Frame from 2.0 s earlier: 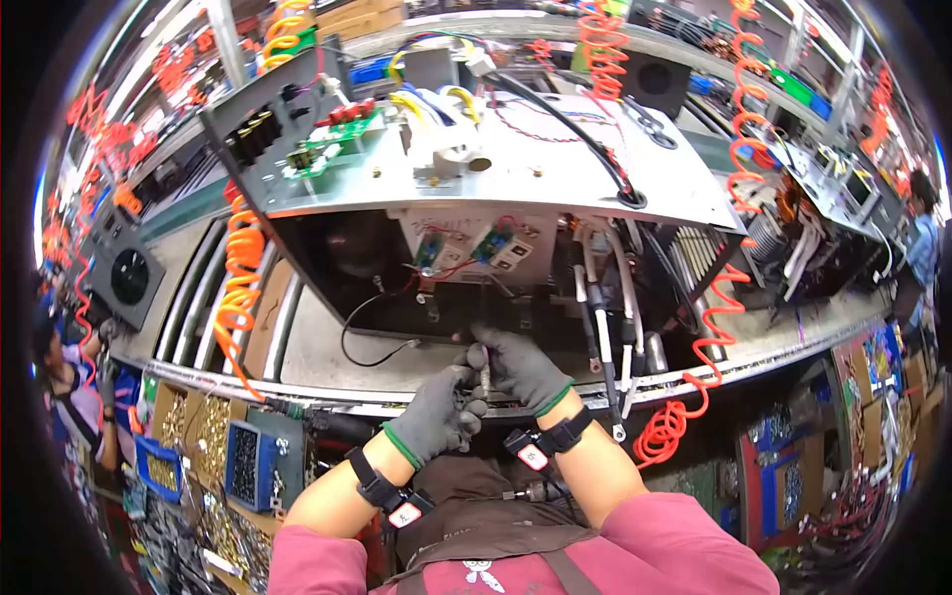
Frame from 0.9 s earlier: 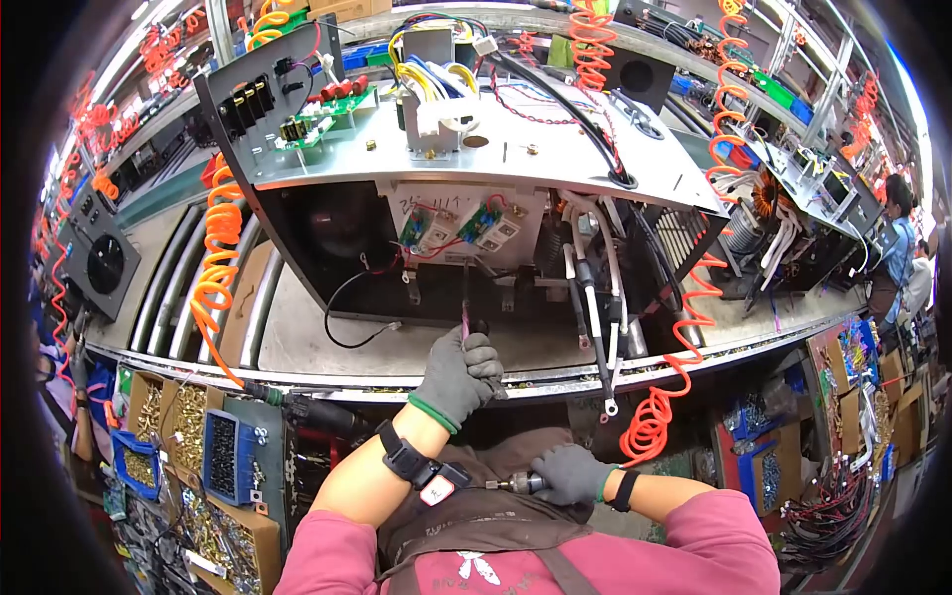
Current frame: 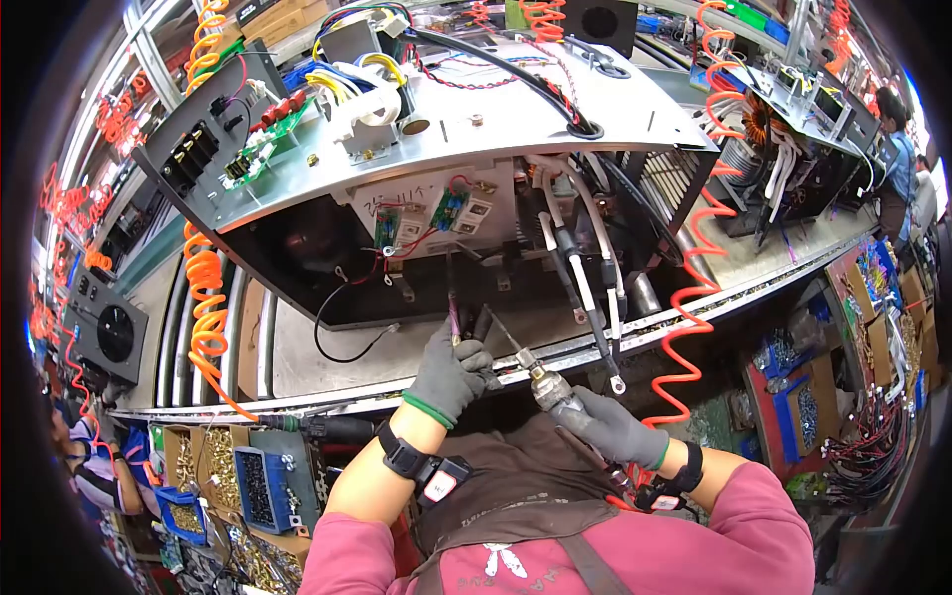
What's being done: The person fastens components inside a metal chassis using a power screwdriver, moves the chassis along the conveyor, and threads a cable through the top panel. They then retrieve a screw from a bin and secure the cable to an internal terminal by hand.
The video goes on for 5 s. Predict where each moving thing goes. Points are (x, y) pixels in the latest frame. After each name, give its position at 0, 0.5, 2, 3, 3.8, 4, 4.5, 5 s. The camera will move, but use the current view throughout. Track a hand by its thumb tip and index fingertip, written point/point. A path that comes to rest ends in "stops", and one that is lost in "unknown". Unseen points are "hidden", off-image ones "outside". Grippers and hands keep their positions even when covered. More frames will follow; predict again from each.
silver pneumatic screwdriver: (562, 405) (557, 413) (502, 380) (463, 406) (439, 410) (439, 409) (434, 409) (432, 417)
red coiled air hose: (702, 253) (678, 249) (665, 254) (652, 276) (634, 270) (635, 267) (639, 269) (664, 279)
left hand: (447, 318)/(460, 311) (461, 319)/(477, 303) (452, 291)/(450, 276) (490, 362)/(454, 317) (477, 372)/(455, 334) (477, 372)/(457, 334) (482, 373)/(453, 334) (487, 377)/(450, 334)
right hand: (563, 415)/(563, 419) (550, 419)/(552, 422) (488, 362)/(494, 360) (481, 363)/(449, 390) (444, 366)/(430, 388) (441, 367)/(429, 389) (437, 365)/(421, 385) (427, 353)/(415, 367)

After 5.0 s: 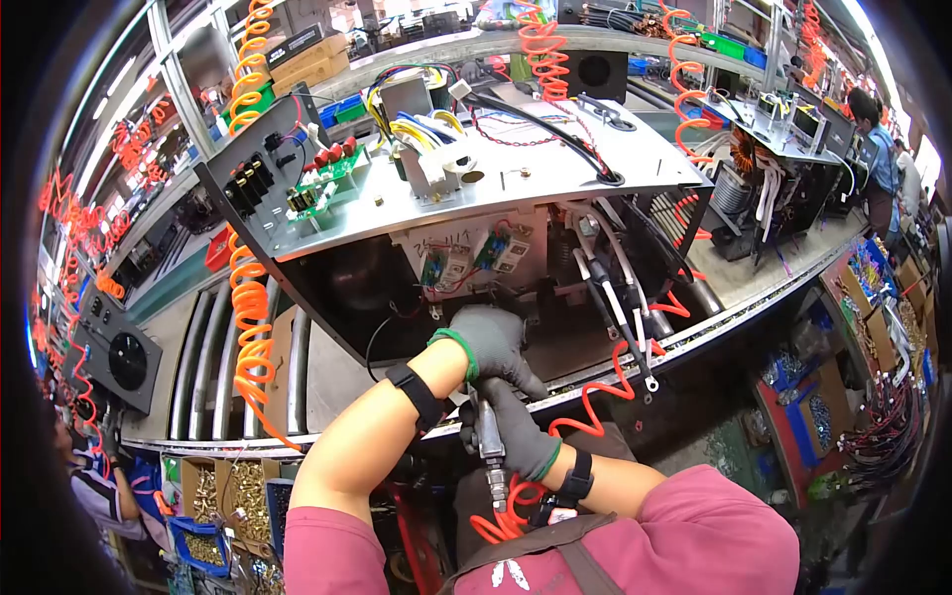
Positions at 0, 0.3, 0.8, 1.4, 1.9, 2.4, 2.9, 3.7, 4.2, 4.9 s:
silver pneumatic screwdriver: (488, 431) (492, 433) (523, 465) (530, 443) (520, 422) (571, 444) (555, 439) (543, 413) (528, 399) (508, 398)
red coiled air hose: (677, 297) (682, 304) (653, 328) (645, 361) (632, 366) (662, 283) (662, 279) (651, 283) (642, 282) (636, 289)
left hand: (534, 394)/(496, 360) (538, 396)/(494, 357) (538, 385)/(506, 335) (324, 500)/(321, 488) (284, 567)/(270, 555) (491, 384)/(492, 380) (470, 344)/(477, 361) (463, 308)/(475, 321) (468, 350)/(479, 305) (479, 333)/(482, 306)
right hand: (477, 377)/(465, 391) (477, 375)/(467, 390) (501, 423)/(495, 440) (522, 412)/(514, 428) (524, 422)/(509, 403) (559, 469)/(558, 437) (543, 467)/(546, 438) (528, 438)/(532, 406) (509, 408)/(516, 404) (507, 380)/(485, 395)

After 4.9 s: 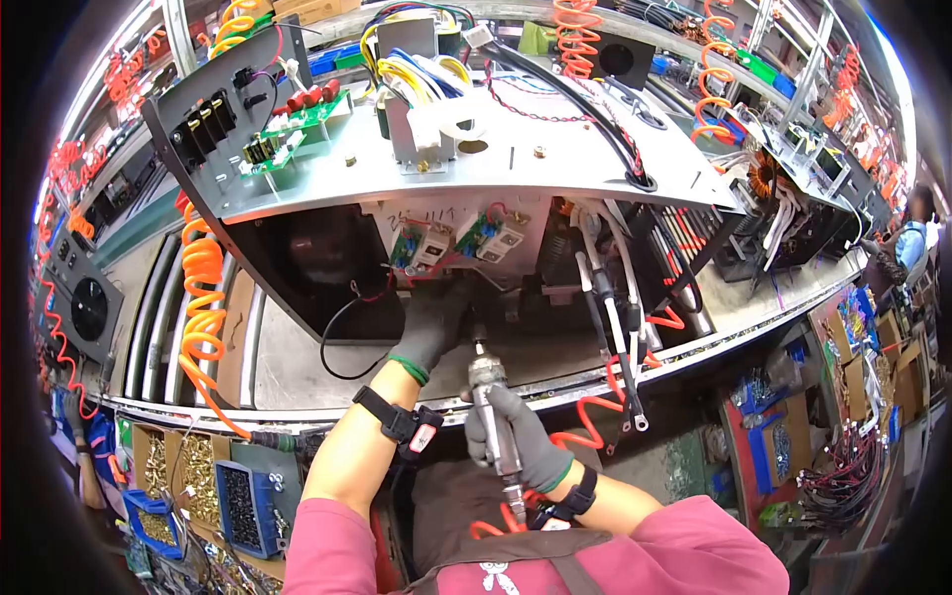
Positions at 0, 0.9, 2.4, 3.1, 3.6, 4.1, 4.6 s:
silver pneumatic screwdriver: (494, 409) (464, 409) (566, 490) (582, 481) stops
black and green pneumatic driver: (319, 454) (319, 454) (319, 454) (341, 444) (319, 434) (289, 545) (533, 526)
orange coiled air hose: (202, 265) (202, 265) (202, 265) (202, 265) (183, 300) hidden (387, 164)
red coiled air hose: (666, 317) (658, 306) (728, 221) (731, 267) stops
left hand: (461, 320)/(467, 290) (448, 344)/(444, 330) (454, 456)/(439, 442) (375, 458)/(352, 465) (360, 434)/(344, 435) (398, 533)/(367, 518) (582, 547)/(584, 506)
right hand: (492, 386)/(463, 397) (453, 386)/(437, 393) (562, 504)/(559, 481) (576, 401)/(547, 384) (564, 401)/(540, 391) (566, 536)/(549, 506) (570, 580)/(565, 543)

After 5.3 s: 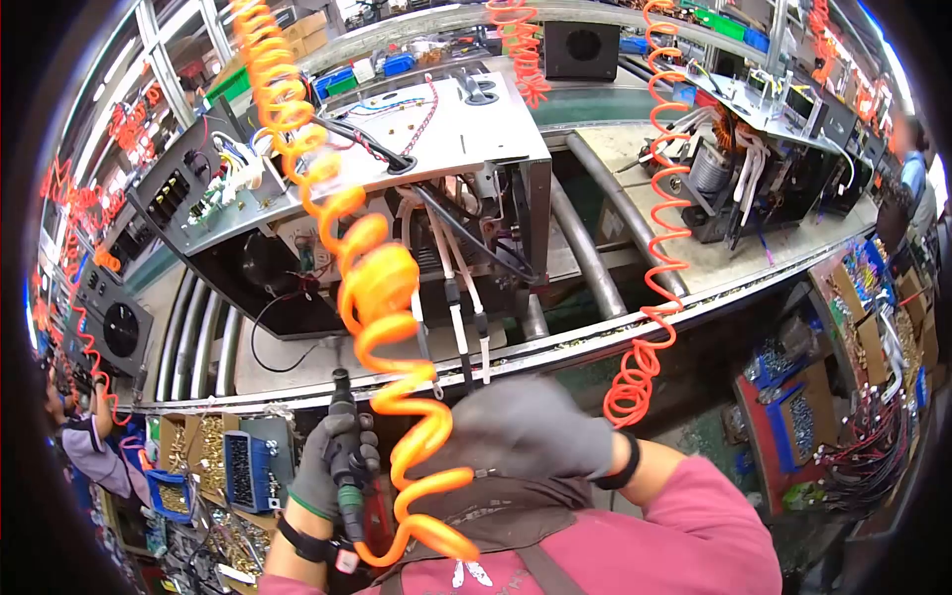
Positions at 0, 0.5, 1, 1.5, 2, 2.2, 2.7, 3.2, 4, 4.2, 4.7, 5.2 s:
black and green pneumatic driver: (344, 446) (424, 382) (435, 378) (450, 375) (435, 343) (455, 348) (462, 381) (462, 380) (452, 380) (451, 373) (398, 401) (342, 480)
orange coiled air hose: (372, 275) (288, 277) (261, 297) (283, 297) (311, 282) (382, 219) (314, 282) (301, 281) (304, 252) (299, 243) (218, 259) (207, 288)
left hand: (350, 421)/(362, 416) (439, 369)/(430, 361) (456, 358)/(439, 367) (467, 351)/(452, 356) (352, 298)/(337, 266) (410, 279)/(426, 274) (482, 342)/(475, 351) (485, 335)/(477, 343) (478, 336)/(478, 343) (475, 331)/(475, 340) (419, 374)/(421, 369) (357, 466)/(360, 462)
right hand: (461, 452)/(450, 428) (523, 289)/(553, 237) (510, 271)/(549, 228) (509, 277)/(543, 228) (506, 277)/(543, 230) (504, 278)/(541, 232) (507, 277)/(542, 230) (505, 269)/(543, 223) (507, 278)/(545, 234) (509, 280)/(546, 236) (501, 315)/(511, 290) (493, 319)/(499, 264)

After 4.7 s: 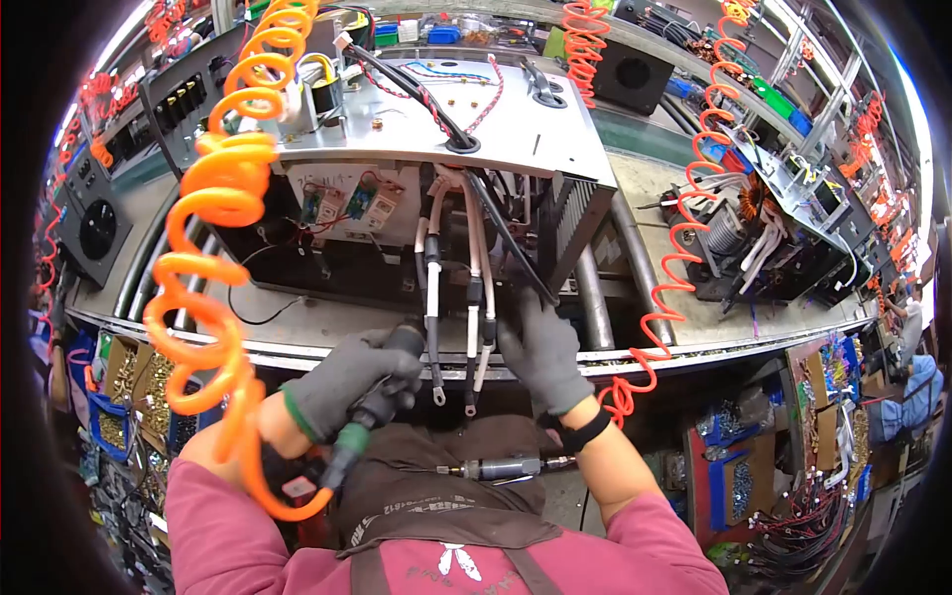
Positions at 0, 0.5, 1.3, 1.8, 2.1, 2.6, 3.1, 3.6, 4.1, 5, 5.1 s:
black and green pneumatic driver: (382, 390) (302, 458) (290, 388) (281, 386) (295, 386) stops
metal chassis with vented panel: (402, 176) (402, 176) (402, 176) (402, 176) (402, 176) (378, 174) (364, 175) (294, 189) (215, 180) (95, 222) (103, 218)
orange coiled air hose: (223, 186) (200, 216) (207, 186) (206, 188) (207, 178) (224, 181) (80, 200) (81, 223) (111, 245) (160, 200) (182, 188)
left hand: (416, 369)/(416, 363) (324, 450)/(325, 444) (296, 393)/(290, 350) (287, 381)/(296, 346) (232, 336)/(243, 315) (196, 154)/(232, 168) unknown
right hand: (505, 323)/(521, 300) (492, 323)/(513, 269) (505, 343)/(511, 281) (488, 345)/(499, 330) (547, 330)/(545, 315) (492, 274)/(596, 154) (489, 234)/(551, 150) (390, 213)/(383, 144) (257, 208)/(226, 170) (133, 224)/(127, 185) (175, 217)/(161, 209)

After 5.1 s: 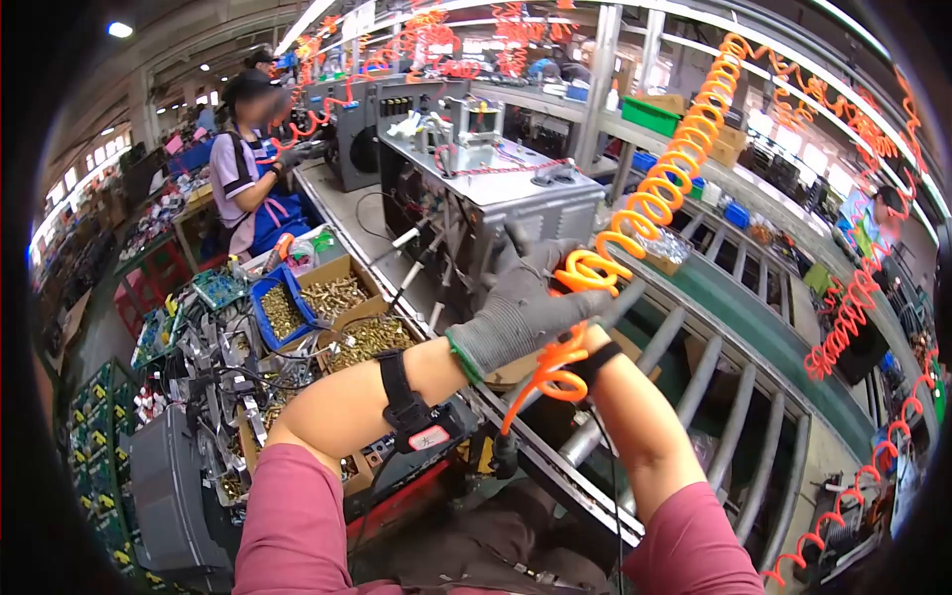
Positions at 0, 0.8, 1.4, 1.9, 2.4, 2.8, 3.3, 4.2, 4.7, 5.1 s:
black and green pneumatic driver: (504, 454) (504, 454) (504, 454) (504, 454) (504, 454) (504, 454) (504, 454) (516, 462) (523, 467) (494, 451)
metal chassis with vented panel: (479, 196) (643, 293) stops
open-ended metal chassis: hidden hidden hidden hidden (880, 518) (850, 490) (827, 444) (796, 425) stops
orange coiled air hose: (592, 268) (809, 406) (809, 406) (809, 406) (809, 406) (809, 406) (809, 406) (809, 406) (683, 346) (531, 242)
red coiled air hose: (836, 527) (836, 527) (841, 527) (861, 529) (851, 550) (845, 547) hidden (795, 561) stops
left hand: (601, 299)/(595, 261) (769, 583)/(783, 548) (752, 586)/(752, 584) outside outside outside (741, 537)/(766, 522) (725, 470)/(745, 448) (546, 477)/(529, 442) (505, 438)/(479, 413)

